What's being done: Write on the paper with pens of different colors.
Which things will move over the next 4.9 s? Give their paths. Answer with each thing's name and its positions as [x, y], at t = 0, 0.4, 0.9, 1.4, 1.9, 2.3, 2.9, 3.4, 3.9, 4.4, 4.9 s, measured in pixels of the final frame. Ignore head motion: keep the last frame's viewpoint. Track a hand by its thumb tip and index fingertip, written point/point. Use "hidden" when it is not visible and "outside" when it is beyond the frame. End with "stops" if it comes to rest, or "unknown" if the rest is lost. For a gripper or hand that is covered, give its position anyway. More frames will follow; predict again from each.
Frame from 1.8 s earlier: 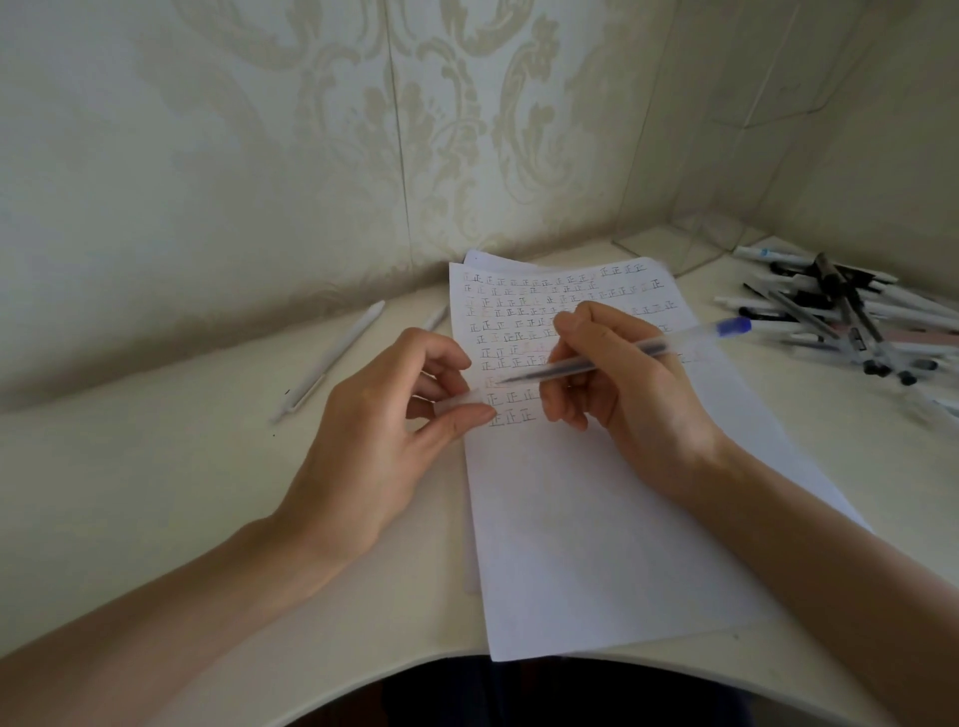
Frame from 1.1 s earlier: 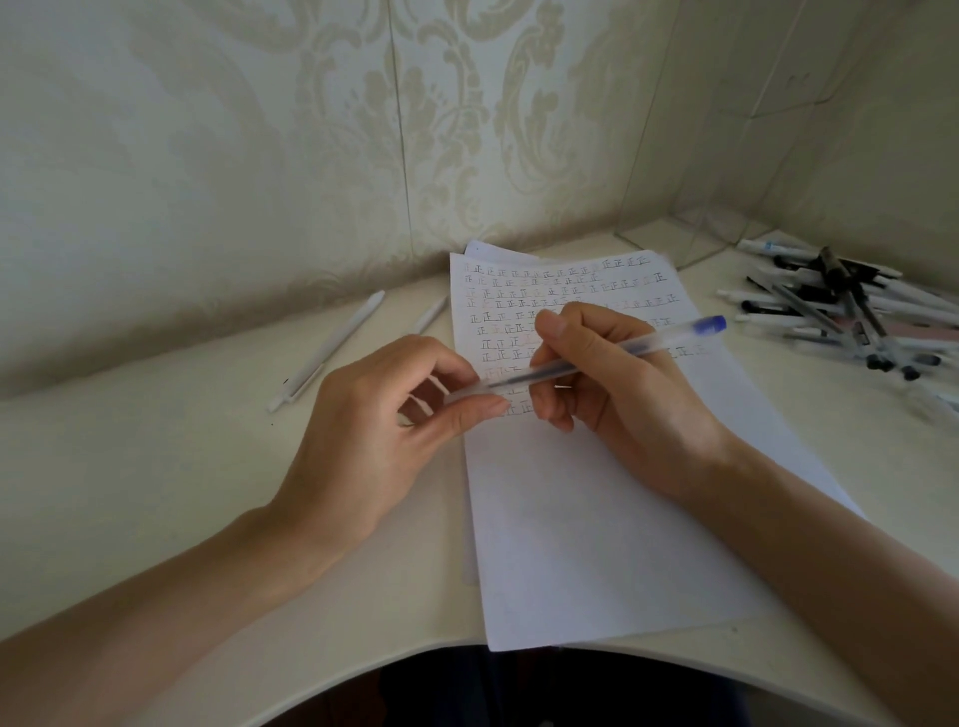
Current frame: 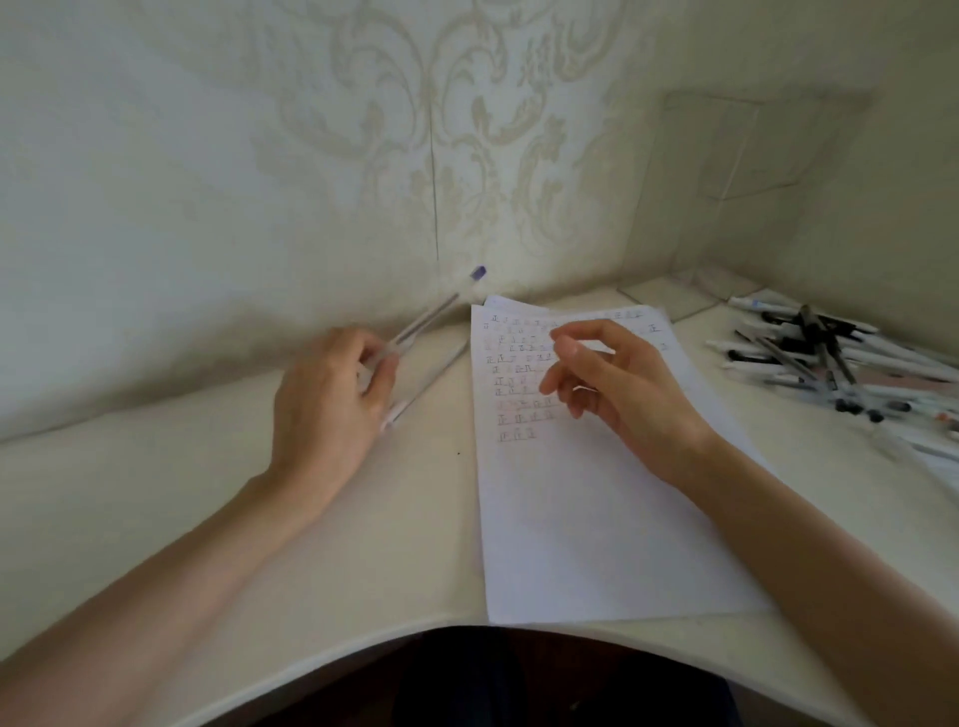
frosted pen with blue end: [420, 325] [400, 377] stops
frosted pen with black end: hidden hidden hidden [599, 408] [559, 407] [574, 414] [633, 372] [589, 386] [587, 386] [587, 389] [618, 379]
white paper sheets with writing: [599, 450] [599, 450] [619, 456] [587, 463] [575, 464] stops
left hand: [389, 354]/[380, 362] [462, 409]/[456, 381] [521, 439]/[501, 404] [524, 440]/[503, 406] [504, 412]/[497, 412] [521, 428]/[516, 444] [532, 452]/[508, 381] [530, 471]/[516, 403] [531, 470]/[514, 404] [526, 460]/[517, 399] [491, 409]/[485, 386]
right hand: [555, 339]/[547, 344] [729, 325]/[715, 321] [706, 340]/[708, 340] [540, 420]/[530, 402] [538, 410]/[539, 404] [522, 418]/[527, 422] [569, 368]/[563, 377] [520, 401]/[547, 416] [523, 409]/[548, 417] [518, 411]/[545, 422] [522, 358]/[549, 383]

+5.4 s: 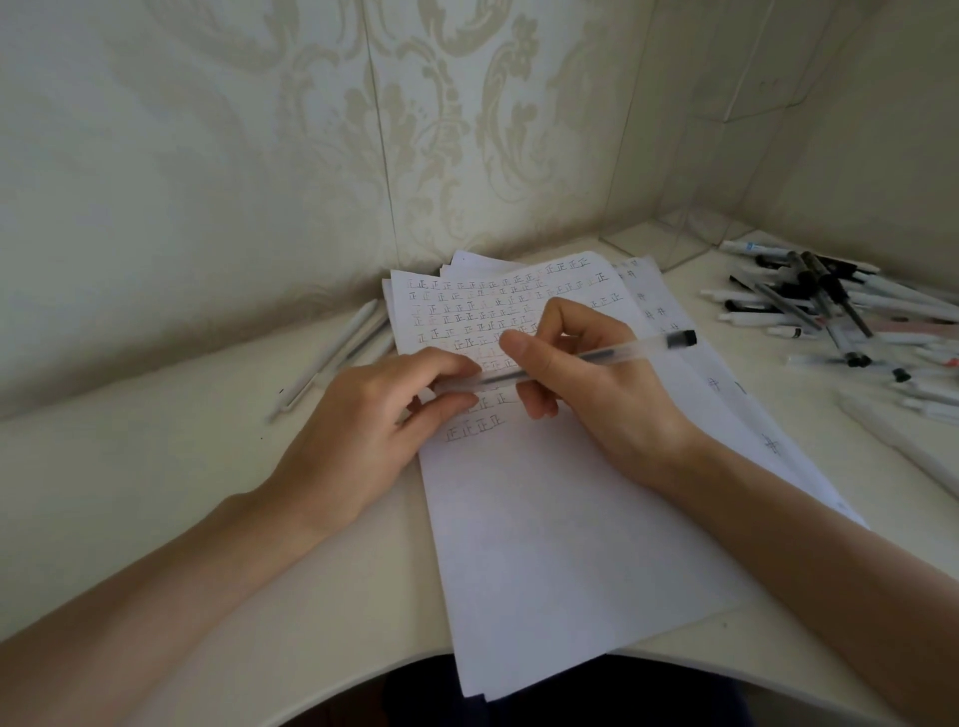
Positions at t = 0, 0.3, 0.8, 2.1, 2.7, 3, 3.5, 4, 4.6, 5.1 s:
frosted pen with black end: [572, 361] [574, 369] [328, 354] [330, 365] stops
white click pen with blue label: hidden hidden hidden [627, 346] [655, 314] [640, 339] [629, 338] [632, 335] [641, 333] [539, 404]
left hand: [473, 402]/[477, 372] [481, 408]/[491, 386] [300, 384]/[277, 393] [524, 430]/[466, 389] [537, 456]/[495, 355] [537, 459]/[496, 350] [536, 458]/[499, 344] [538, 458]/[501, 346] [536, 459]/[499, 347] [551, 521]/[561, 371]
right hand: [506, 334]/[546, 365] [492, 350]/[540, 377] [532, 331]/[529, 318] [525, 365]/[579, 355] [630, 248]/[571, 296] [533, 357]/[566, 366] [530, 371]/[568, 377] [530, 371]/[568, 380] [528, 362]/[568, 371] [547, 343]/[520, 301]

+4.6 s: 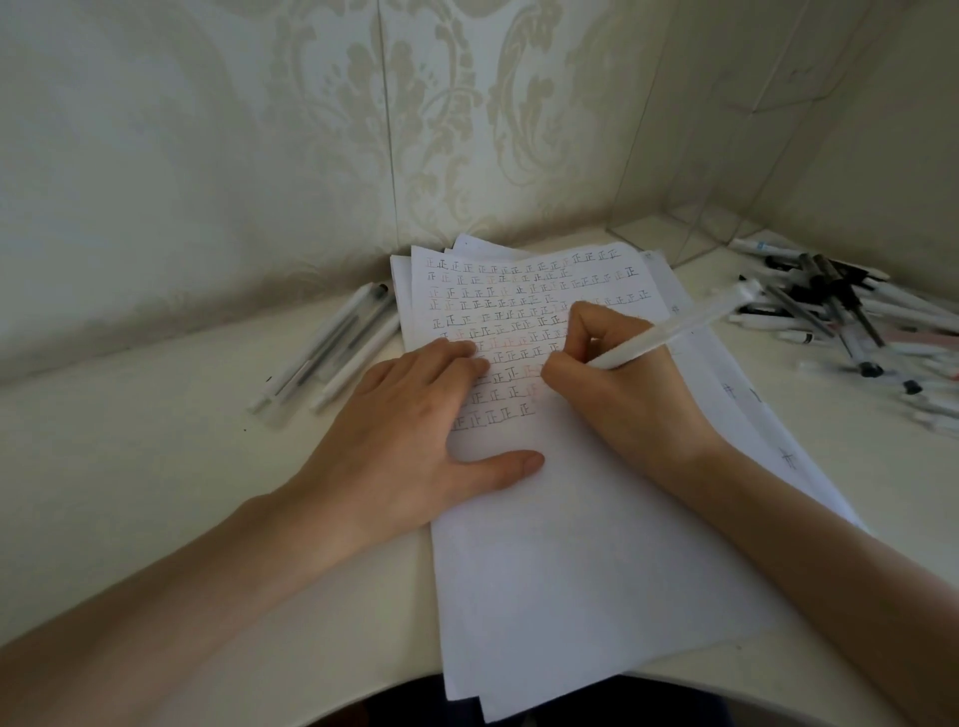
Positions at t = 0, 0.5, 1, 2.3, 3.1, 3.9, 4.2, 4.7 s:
white click pen with blue label: [659, 334] [549, 406] [521, 372] [301, 314] stops
black-grip gel pen with barcode label: hidden hidden hidden hidden [569, 348] [598, 373] [661, 321] [658, 337]
frosted pen with black end: hidden hidden hidden hidden [639, 290] [622, 309] stops
clear pen cap with black clip: hidden hidden hidden hidden [484, 357] [474, 385] [470, 397] [481, 395]
left hand: [546, 466]/[505, 341] [561, 533]/[578, 373] [534, 453]/[542, 384] [607, 438]/[575, 376] [502, 373]/[473, 307] [524, 409]/[500, 400] [544, 414]/[482, 341] [544, 435]/[499, 379]
right hand: [536, 359]/[580, 371] [561, 340]/[534, 294] [536, 325]/[529, 269] [816, 320]/[831, 298] [583, 344]/[556, 322] [553, 368]/[549, 376] [631, 304]/[574, 316] [555, 356]/[587, 373]

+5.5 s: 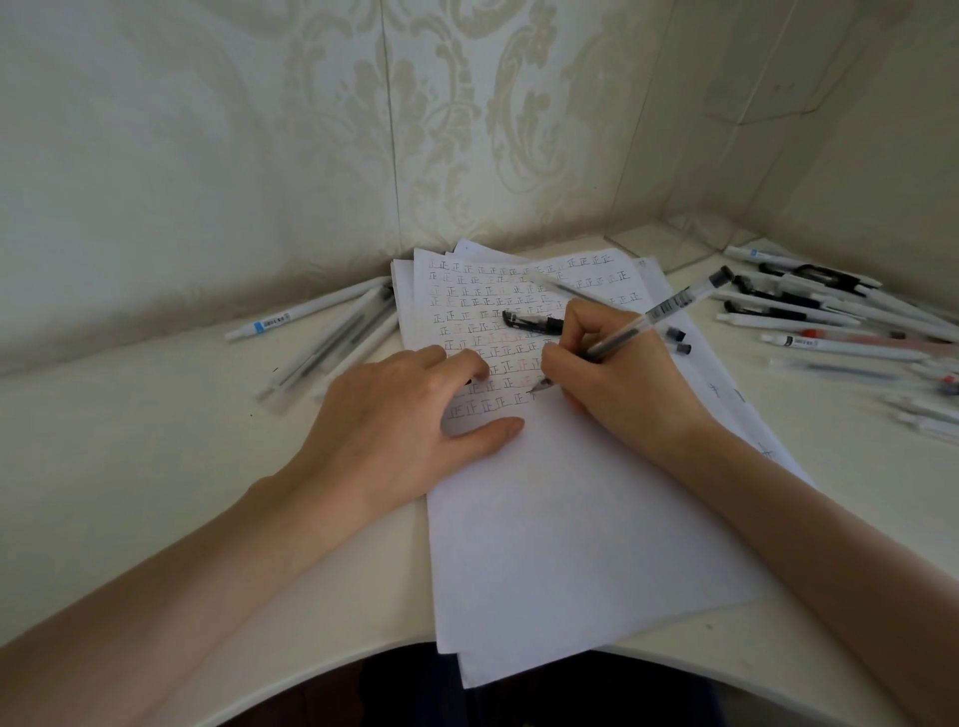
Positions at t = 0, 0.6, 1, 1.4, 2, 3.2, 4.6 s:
black-grip gel pen with barcode label: [632, 331] [654, 327] [627, 353] [605, 370] [342, 275] [338, 302] [338, 302]
clear gel pen with black grip: [563, 328] [563, 328] [563, 328] [563, 328] [590, 331] [568, 359] [651, 324]
clear pen cap with black clip: [470, 381] [468, 362] [466, 367] [489, 391] hidden [274, 336] [274, 336]
clear pen cap with black clip: [524, 321] [524, 321] [524, 321] [524, 321] [527, 324] [485, 401] [480, 392]
left hand: [529, 423]/[492, 377] [456, 373]/[465, 356] [489, 379]/[479, 356] [503, 394]/[496, 385] [297, 293]/[297, 285] [521, 399]/[470, 417] [523, 413]/[492, 377]
right hand: [543, 357]/[575, 367] [548, 334]/[579, 355] [558, 327]/[535, 351] [523, 345]/[571, 376] [599, 322]/[591, 299] [531, 359]/[550, 378] [561, 354]/[585, 367]

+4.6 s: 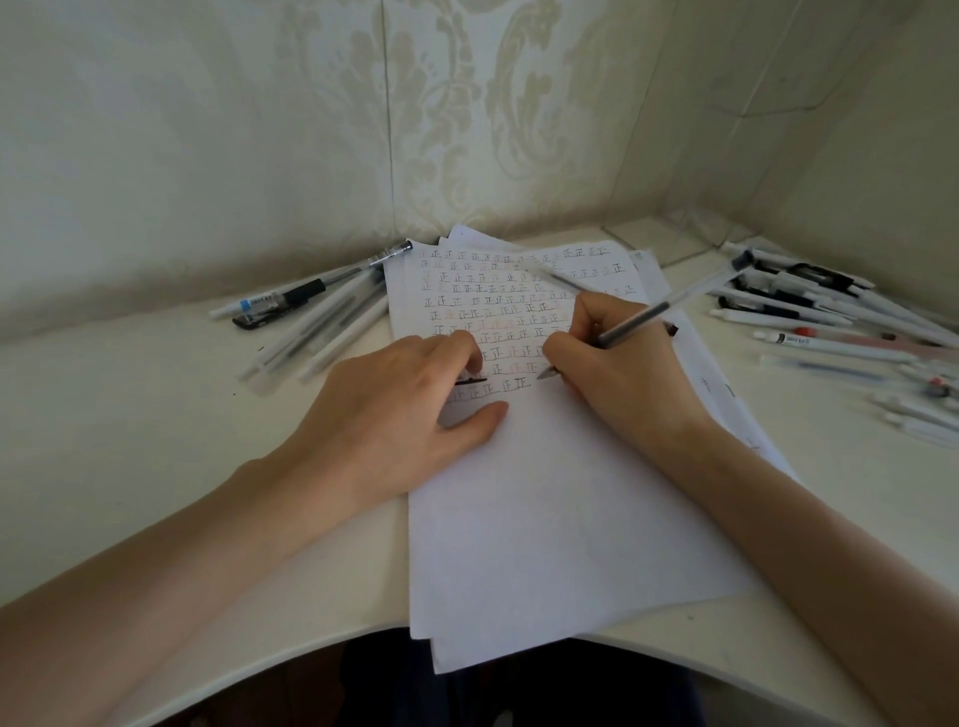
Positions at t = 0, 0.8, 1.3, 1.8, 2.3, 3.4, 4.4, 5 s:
clear gel pen with black grip: [644, 316] [642, 323] [665, 320] [635, 330] [585, 325] [364, 280] stops
frosted pen with black end: [587, 292] [587, 292] [587, 292] [587, 292] [587, 292] [539, 356] [648, 313] [641, 313]
clear pen cap with black clip: [469, 379] [469, 382] [468, 374] [474, 356] [472, 354] [295, 296] stops
left hand: [511, 402]/[482, 365] [509, 405]/[481, 369] [461, 369]/[467, 368] [482, 373]/[489, 351] [494, 364]/[491, 348] [489, 380]/[471, 382] [491, 398]/[471, 375] [493, 401]/[474, 376]
right hand: [553, 344]/[577, 358] [547, 349]/[575, 361] [543, 321]/[582, 346] [566, 298]/[572, 335] [509, 316]/[524, 332] [508, 356]/[526, 363] [567, 341]/[589, 354] [558, 345]/[589, 353]

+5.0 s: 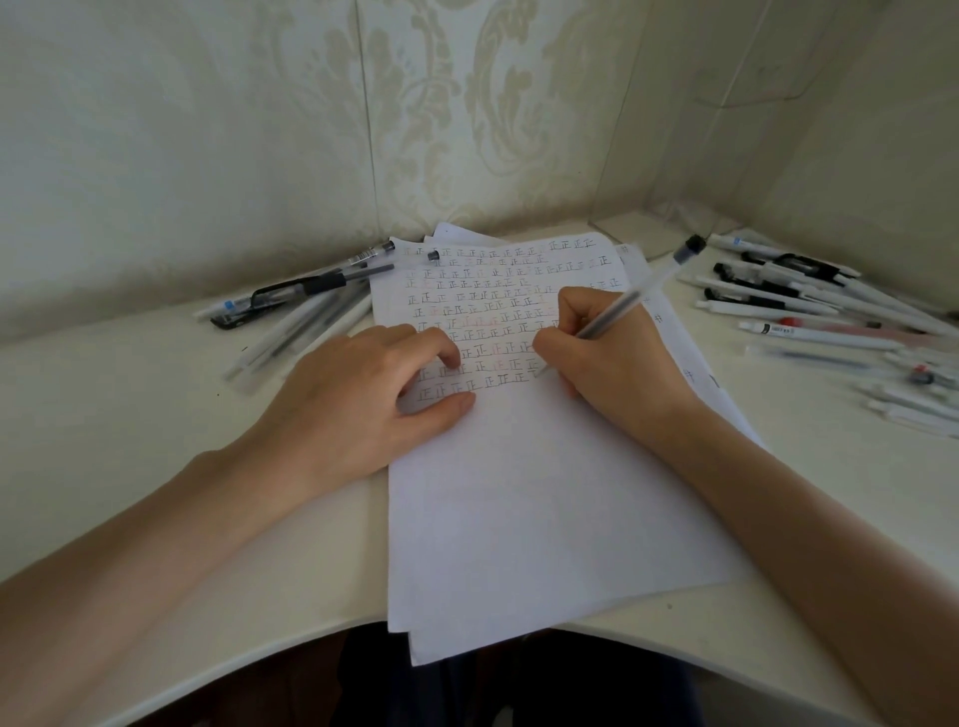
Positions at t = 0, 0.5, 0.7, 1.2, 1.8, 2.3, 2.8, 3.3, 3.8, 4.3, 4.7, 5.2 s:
frosted pen with black end: [622, 306] [620, 308] [618, 311] [638, 308] [580, 340] [512, 235] [355, 258] [332, 276] stops
white click pen with black label: [820, 336] [820, 336] [820, 336] [820, 336] [820, 336] [820, 336] [820, 336] [877, 343] [675, 289] [606, 343] [688, 294] [651, 299]
left hand: [475, 396]/[458, 372] [475, 396]/[458, 372] [456, 379]/[451, 351] [458, 364]/[440, 342] [474, 376]/[464, 369] [433, 295]/[425, 292] [364, 288]/[355, 259] [525, 403]/[512, 353] [501, 377]/[481, 344] [463, 371]/[452, 349] [500, 396]/[473, 358] [514, 412]/[495, 361]
right hand: [542, 340]/[572, 347] [541, 345]/[567, 353] [538, 344]/[570, 348] [513, 304]/[557, 331] [505, 312]/[557, 351] [516, 272]/[506, 290] [563, 287]/[562, 297] [774, 325]/[749, 311] [630, 272]/[617, 271] [512, 348]/[558, 369] [656, 238]/[609, 224] [579, 277]/[565, 288]

